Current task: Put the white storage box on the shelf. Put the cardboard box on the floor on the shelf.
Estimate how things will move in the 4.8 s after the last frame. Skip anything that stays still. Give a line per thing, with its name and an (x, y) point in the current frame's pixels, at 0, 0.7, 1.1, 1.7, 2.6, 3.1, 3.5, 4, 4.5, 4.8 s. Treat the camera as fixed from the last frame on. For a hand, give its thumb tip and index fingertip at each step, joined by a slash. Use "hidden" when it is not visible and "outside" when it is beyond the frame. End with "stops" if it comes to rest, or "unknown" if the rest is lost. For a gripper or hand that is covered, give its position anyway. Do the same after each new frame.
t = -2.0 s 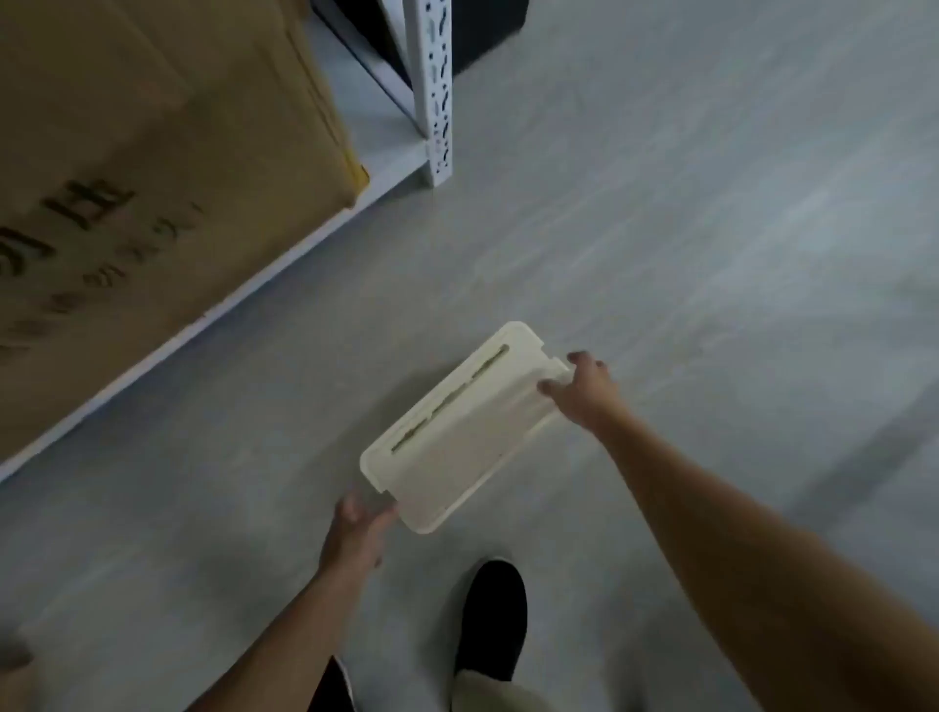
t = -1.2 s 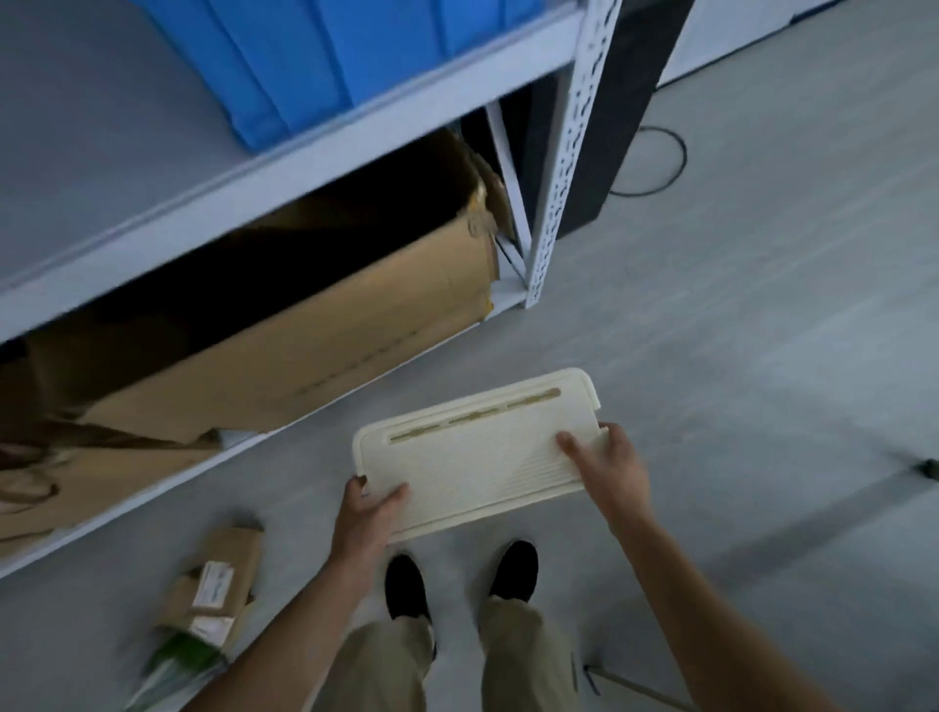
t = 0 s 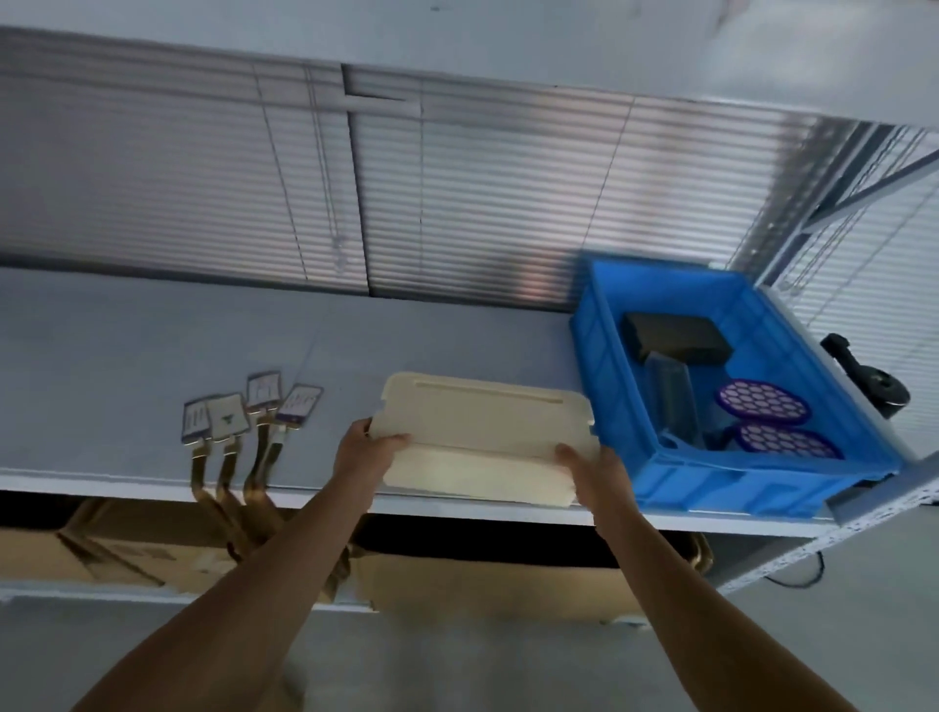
white storage box: (487, 435) (490, 339) (502, 311) (488, 315) stops
small labeled cardboard box: outside outside outside outside outside outside outside outside (257, 505) (365, 450)
small labeled cardboard box: outside outside outside outside outside outside outside outside (219, 600) (329, 528)
left hand: (414, 435)/(392, 427) (427, 336)/(415, 350) (437, 313)/(420, 322) outside outside outside outside outside (143, 559)/(192, 546) (321, 457)/(326, 446)
right hand: (556, 445)/(574, 454) (541, 342)/(561, 355) (539, 316)/(547, 335) (330, 580)/(328, 581) outside outside outside/(179, 691) outside/(27, 685) (272, 484)/(309, 495) (424, 440)/(448, 449)

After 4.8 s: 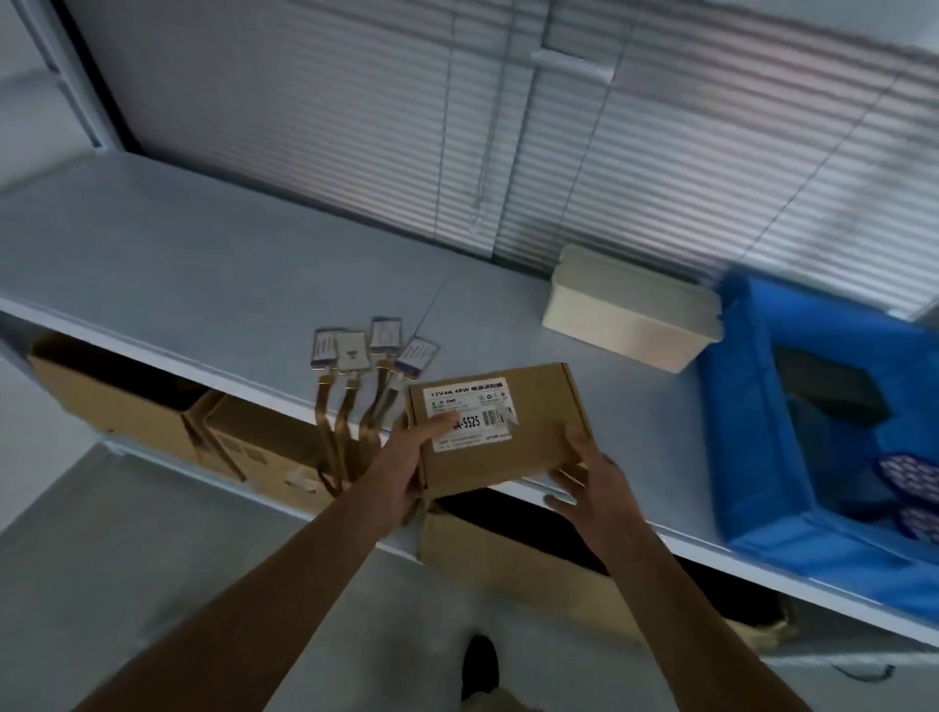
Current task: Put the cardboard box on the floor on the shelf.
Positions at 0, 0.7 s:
small labeled cardboard box: (499, 426) (617, 387)
small labeled cardboard box: (446, 490) (603, 427)
left hand: (466, 423)/(461, 411) (574, 375)/(571, 378)
right hand: (561, 432)/(570, 444) (655, 394)/(653, 412)

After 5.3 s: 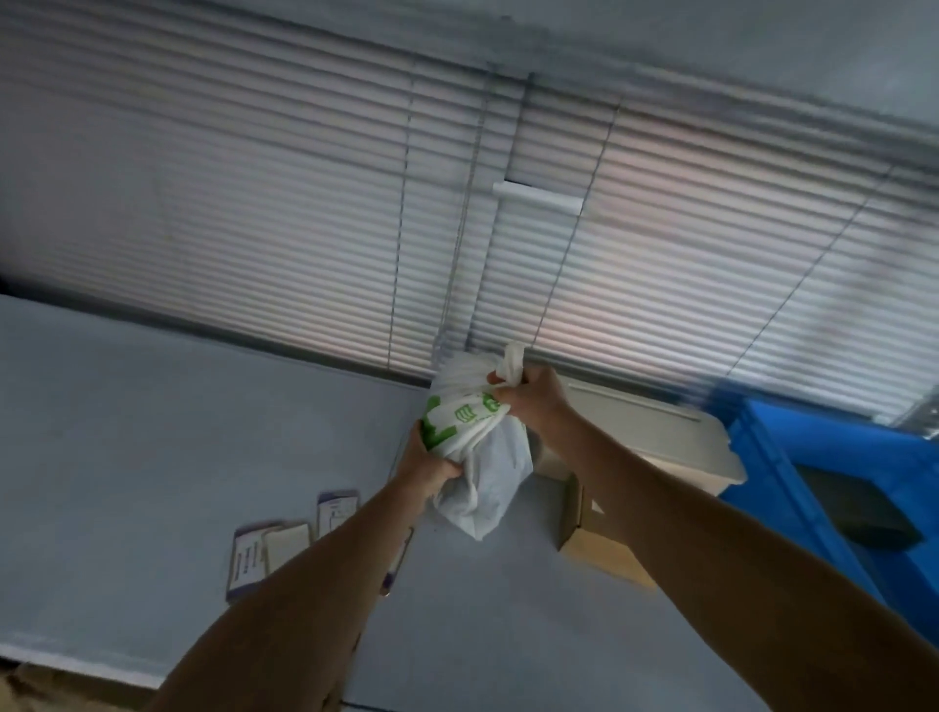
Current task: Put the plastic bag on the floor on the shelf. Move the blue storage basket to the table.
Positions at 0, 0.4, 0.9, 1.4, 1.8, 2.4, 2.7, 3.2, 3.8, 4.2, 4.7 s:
white and green plastic bag: (478, 440) (470, 444) (475, 440) (463, 458) (463, 458) (463, 458) (463, 458) hidden hidden hidden hidden
blue storage basket: (836, 499) (836, 499) (836, 499) (836, 499) (836, 499) outside outside outside hidden hidden hidden
left hand: (478, 475)/(439, 427) (472, 534)/(441, 445) (456, 499)/(440, 431) (589, 548)/(598, 532) outside/(838, 602) outside/(882, 664) outside/(921, 550) outside unknown
right hand: (487, 395)/(486, 387) (490, 504)/(485, 437) (482, 493)/(481, 425) (698, 598)/(681, 569) outside outside outside unknown

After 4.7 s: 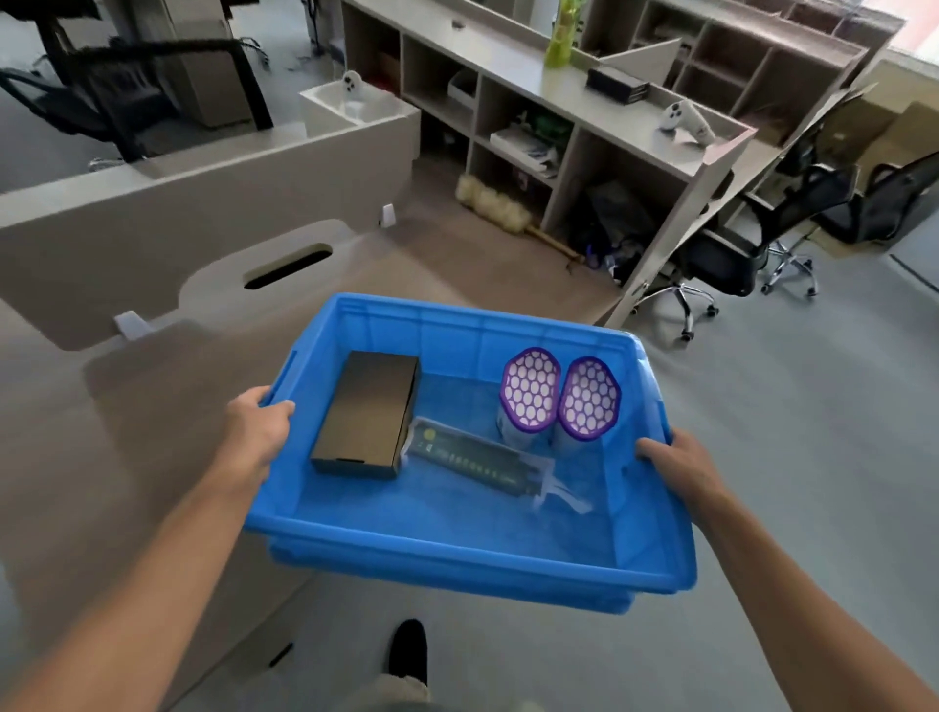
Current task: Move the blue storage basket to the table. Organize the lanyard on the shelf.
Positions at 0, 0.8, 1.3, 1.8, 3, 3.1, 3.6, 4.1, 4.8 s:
blue storage basket: (472, 448) (470, 279) (439, 248) (442, 238) (437, 268) (437, 268) hidden hidden hidden
left hand: (290, 404)/(292, 393) (369, 304)/(370, 298) (359, 265)/(345, 269) (425, 287)/(382, 298) (589, 573)/(578, 583) (625, 649)/(620, 657) outside outside unknown
right hand: (636, 450)/(627, 440) (551, 221)/(548, 225) (508, 198)/(506, 194) (548, 221)/(541, 213) (533, 428)/(528, 435) (517, 488)/(512, 493) (440, 633)/(445, 646) outside unknown

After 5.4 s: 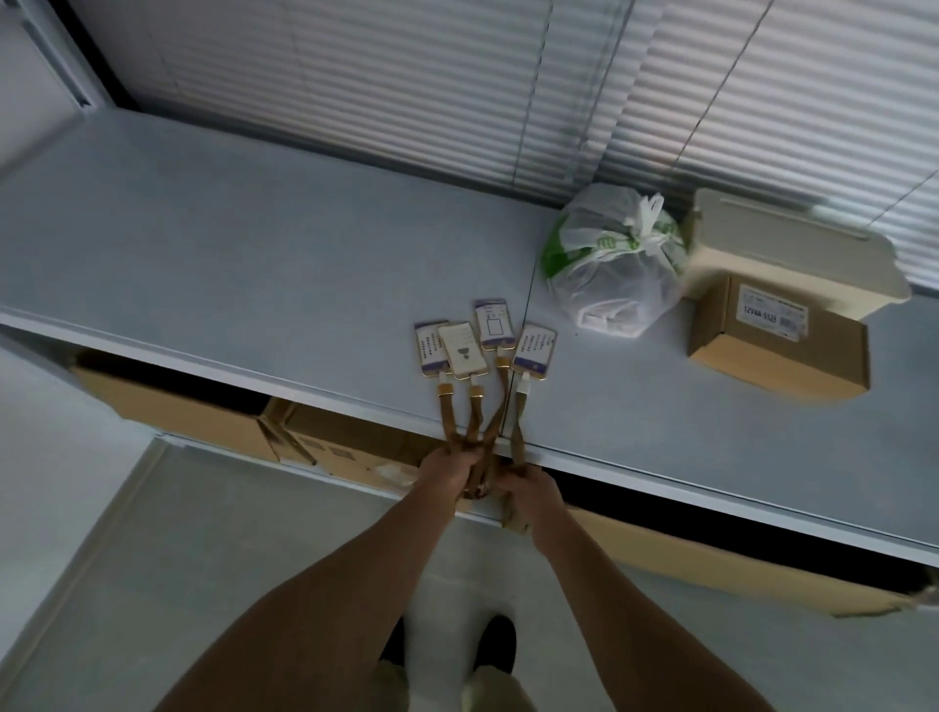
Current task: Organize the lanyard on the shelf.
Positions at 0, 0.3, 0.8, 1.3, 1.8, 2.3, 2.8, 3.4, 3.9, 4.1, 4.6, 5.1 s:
bunch of badge lanyards: (483, 382) (480, 383) (479, 388) (496, 388) (552, 407) (587, 440) (565, 461) (547, 460) (539, 426) (539, 429) (534, 422) (524, 448)
left hand: (485, 452)/(477, 463) (455, 448)/(461, 454) (458, 431)/(462, 440) (489, 386)/(481, 404) (558, 330)/(590, 400) (586, 481)/(613, 473) (591, 482)/(597, 482) (558, 418)/(577, 443) (561, 422)/(566, 390) (573, 411)/(575, 412) (555, 421)/(562, 411) (550, 470)/(574, 456)
right hand: (491, 483)/(490, 477) (488, 476)/(489, 474) (511, 464)/(509, 464) (503, 445)/(496, 443) (607, 315)/(593, 332) (686, 360)/(675, 370) (608, 443)/(604, 438) (575, 462)/(588, 449) (573, 437)/(569, 445) (573, 428)/(568, 434) (584, 426)/(573, 441) (610, 411)/(608, 408)

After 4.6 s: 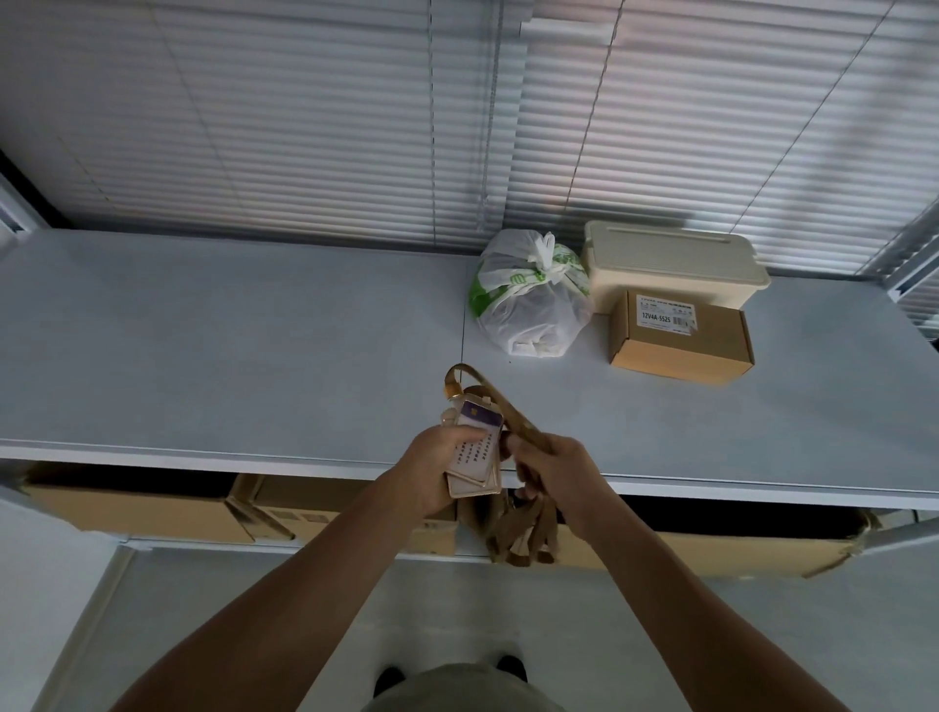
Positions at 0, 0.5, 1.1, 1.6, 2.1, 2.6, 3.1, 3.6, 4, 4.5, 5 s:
bunch of badge lanyards: (484, 448) (478, 474) (474, 478) (478, 496) (473, 496) (466, 487) (468, 482) (460, 493) (447, 459) (405, 389) (363, 259)
left hand: (487, 441)/(494, 431) (486, 483)/(504, 467) (496, 468)/(499, 466) (502, 465)/(506, 489) (498, 502)/(504, 495) (498, 485)/(501, 475) (481, 488)/(488, 461) (477, 490)/(493, 487) (471, 468)/(478, 472) (400, 398)/(416, 396) (333, 272)/(341, 265)
right hand: (510, 440)/(504, 454) (525, 422)/(525, 420) (491, 449)/(498, 442) (498, 468)/(511, 452) (506, 455)/(515, 477) (504, 434)/(498, 457) (516, 436)/(508, 458) (485, 409)/(491, 426) (472, 415)/(466, 431) (429, 360)/(425, 365) (410, 371)/(410, 359)

